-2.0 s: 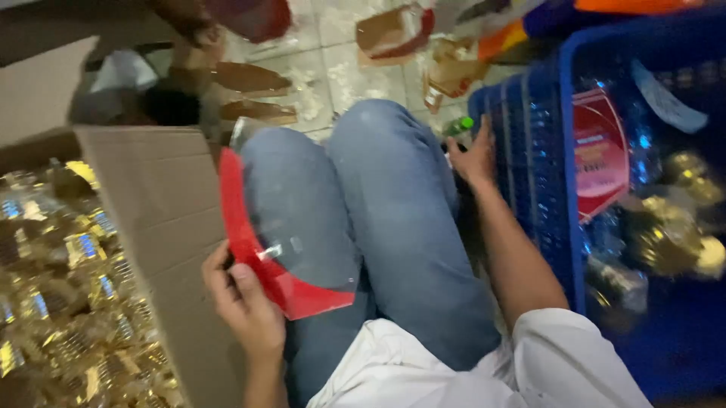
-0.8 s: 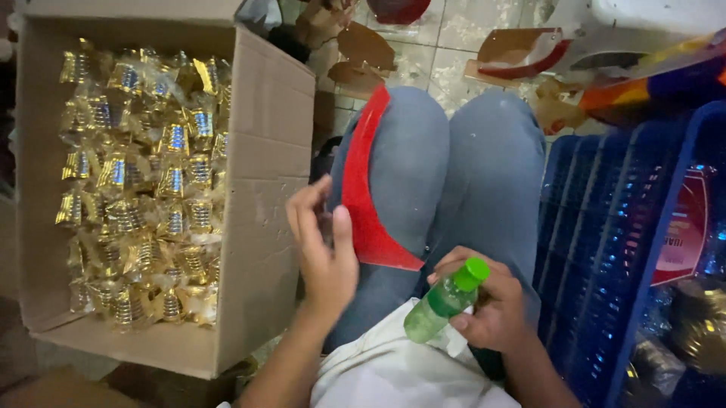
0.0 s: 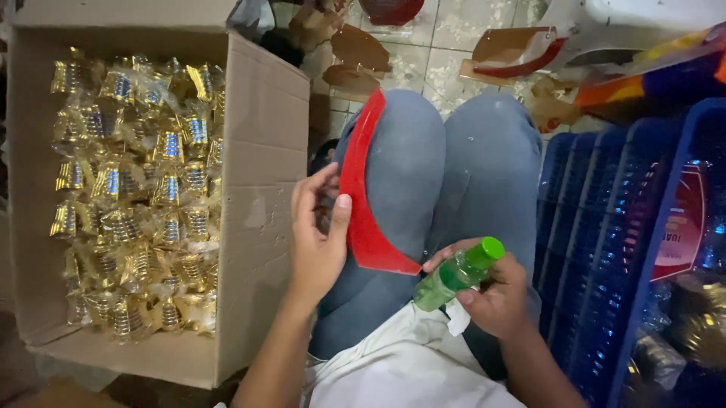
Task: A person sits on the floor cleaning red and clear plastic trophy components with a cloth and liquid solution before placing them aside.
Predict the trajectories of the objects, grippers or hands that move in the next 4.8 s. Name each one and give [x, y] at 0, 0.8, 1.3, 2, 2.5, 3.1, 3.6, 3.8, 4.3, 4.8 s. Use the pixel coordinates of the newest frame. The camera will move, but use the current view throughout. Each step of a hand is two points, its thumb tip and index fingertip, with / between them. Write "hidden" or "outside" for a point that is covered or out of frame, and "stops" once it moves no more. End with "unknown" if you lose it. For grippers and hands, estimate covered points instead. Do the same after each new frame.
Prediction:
clear acrylic plaque with red curved trim: [403, 187] [406, 179] [406, 179] [406, 187] [397, 207] [400, 193] [382, 201] [379, 204] [421, 223] [462, 270]
small green bottle with flip cap: [456, 275] [415, 289] [409, 305] [526, 275] [541, 160] [529, 158] [525, 156] [528, 157] hidden hidden
crumpled white tissue: [457, 317] [447, 296] [439, 307] [513, 312] hidden hidden hidden hidden [599, 223] [664, 289]
left hand: [347, 200]/[336, 168] [409, 291]/[420, 260] [408, 275]/[387, 285] [346, 145]/[347, 132] [310, 170]/[317, 151] [258, 224]/[272, 189] [239, 209]/[262, 179] [241, 204]/[264, 177] [302, 219]/[312, 187] [330, 270]/[344, 225]
right hand: [455, 289]/[451, 255] [424, 317]/[420, 278] [420, 328]/[404, 288] [519, 284]/[537, 257] [532, 166]/[540, 158] [518, 163]/[531, 157] [514, 162]/[531, 157] [518, 170]/[538, 164] [646, 179]/[584, 140] outside/[454, 216]

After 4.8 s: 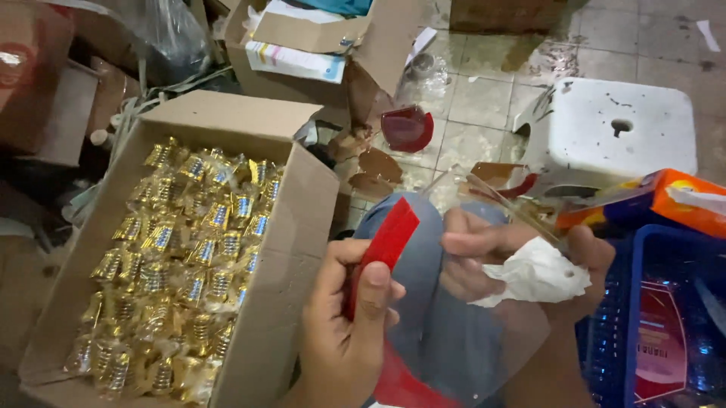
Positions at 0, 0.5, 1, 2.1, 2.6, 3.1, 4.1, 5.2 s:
clear acrylic plaque with red curved trim: [454, 289] [444, 289] [434, 286] [420, 323] [416, 327] [421, 318] [479, 303] [446, 311]
crumpled white tissue: [535, 274] [526, 273] [504, 288] [456, 240] [453, 246] [435, 235] [579, 292] [539, 270]
left hand: [380, 273]/[386, 258] [365, 271]/[372, 257] [358, 243]/[374, 229] [468, 294]/[465, 303] [473, 300]/[464, 320] [464, 302]/[464, 323] [409, 336]/[452, 320] [429, 364]/[438, 349]
right hand: [579, 233]/[448, 240] [568, 232]/[437, 226] [537, 256]/[427, 240] [468, 268]/[462, 244] [458, 267]/[462, 260] [466, 247]/[460, 239] [575, 298]/[587, 283] [535, 301]/[537, 275]

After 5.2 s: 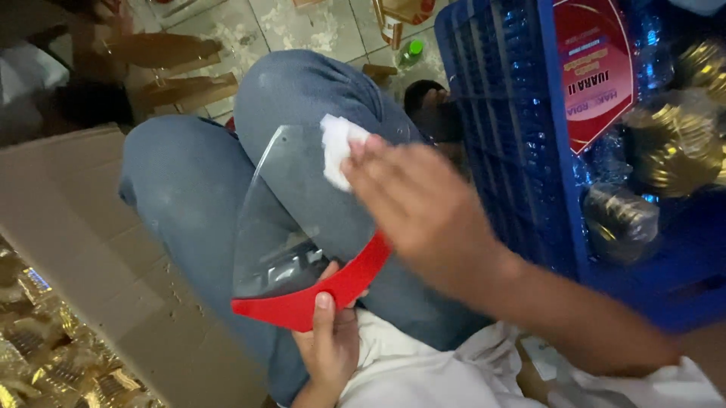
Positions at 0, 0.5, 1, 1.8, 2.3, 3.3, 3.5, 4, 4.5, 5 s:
crumpled white tissue: [343, 150] [341, 191] [341, 190] [348, 219] [346, 209] [374, 122] [347, 201] [347, 219] [367, 139] [350, 171]
right hand: [362, 194]/[342, 162] [373, 220]/[349, 198] [361, 227]/[338, 203] [357, 271]/[345, 228] [356, 263]/[345, 219] [382, 179]/[369, 137] [354, 256]/[341, 214] [356, 275]/[341, 230] [373, 186]/[363, 155] [359, 221]/[347, 184]

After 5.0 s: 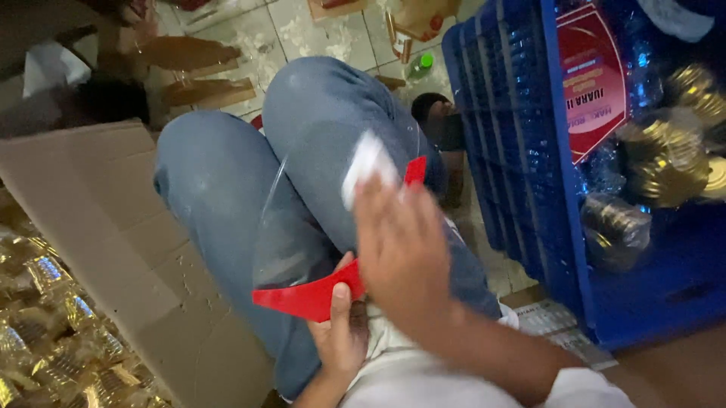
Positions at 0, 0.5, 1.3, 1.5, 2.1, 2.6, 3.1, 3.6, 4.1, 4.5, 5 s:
clear acrylic plaque with red curved trim: [331, 223] [334, 220] [338, 217] [335, 223] [339, 215] [320, 220] [297, 222] [301, 233] [301, 260] [307, 271] [306, 264]
crumpled white tissue: [368, 168] [350, 216] [336, 246] [394, 117] [338, 234] [435, 101] [426, 124] [357, 127] [325, 176] [332, 192] [334, 185]
left hand: [343, 293]/[345, 262] [346, 292]/[350, 263] [348, 296]/[338, 266] [344, 292]/[351, 260] [342, 291]/[347, 278] [326, 290]/[333, 256] [297, 330]/[310, 279] [315, 333]/[323, 288] [328, 337]/[337, 295] stops
right hand: [374, 216]/[365, 180] [356, 264]/[344, 223] [344, 294]/[329, 253] [405, 166]/[393, 128] [350, 283]/[335, 244] [463, 112]/[453, 92] [466, 136]/[442, 108] [380, 188]/[387, 87] [359, 215]/[350, 144] [372, 223]/[359, 166] [372, 211]/[362, 159]

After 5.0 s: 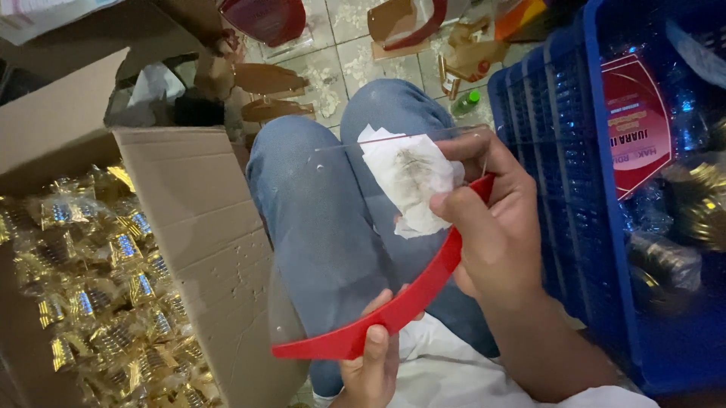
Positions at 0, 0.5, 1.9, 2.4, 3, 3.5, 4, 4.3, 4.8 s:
clear acrylic plaque with red curved trim: [374, 247] [297, 254] [308, 241] [296, 234] [296, 234] [296, 234] [296, 234] [296, 234] [310, 208]
small green bottle with flip cap: [465, 103] [465, 103] [528, 160] [459, 331] [416, 302] [408, 326] [383, 307] [382, 262] [392, 197]
crumpled white tissue: [411, 179] [516, 110] [650, 192] [539, 345] [506, 250] [524, 287] [448, 302] [443, 264] [451, 180]
left hand: [379, 331]/[387, 293] [317, 317]/[319, 281] [351, 306]/[324, 282] [461, 350]/[453, 297] [425, 325]/[427, 298] [426, 346]/[417, 302] [400, 330]/[407, 275] [371, 326]/[343, 259] [271, 269]/[289, 260]
right hand: [440, 204]/[438, 159] [522, 108]/[530, 92] [567, 191]/[609, 157] [529, 326]/[500, 278] [486, 272]/[471, 255] [479, 320]/[475, 293] [422, 325]/[470, 273] [407, 262]/[433, 202] [423, 211]/[393, 140]

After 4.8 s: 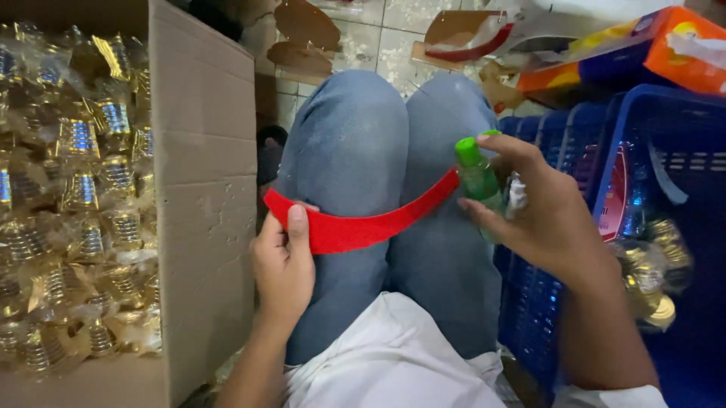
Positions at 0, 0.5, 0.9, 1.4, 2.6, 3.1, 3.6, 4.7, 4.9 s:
clear acrylic plaque with red curved trim: [369, 170] [369, 171] [367, 172] [367, 172] [366, 173] [364, 174] [372, 181] [364, 185] [364, 183]
small green bottle with flip cap: [481, 187] [481, 187] [480, 189] [481, 188] [485, 191] [492, 189] [563, 135] [503, 145] [503, 143]
crumpled white tissue: [516, 195] [510, 182] [511, 182] [513, 181] [514, 181] [526, 186] [581, 160] [503, 161] [503, 160]
left hand: [301, 215]/[314, 213] [306, 216]/[319, 216] [309, 215]/[321, 218] [311, 218]/[323, 220] [309, 218]/[322, 221] [306, 218]/[319, 219] [293, 219]/[314, 220] [276, 219]/[293, 224] [277, 217]/[295, 223]
right hand: [468, 214]/[484, 140] [469, 217]/[460, 137] [470, 216]/[458, 133] [472, 216]/[459, 125] [478, 214]/[460, 120] [485, 217]/[481, 114] [557, 142]/[653, 94] [495, 147]/[512, 142] [493, 146]/[509, 139]

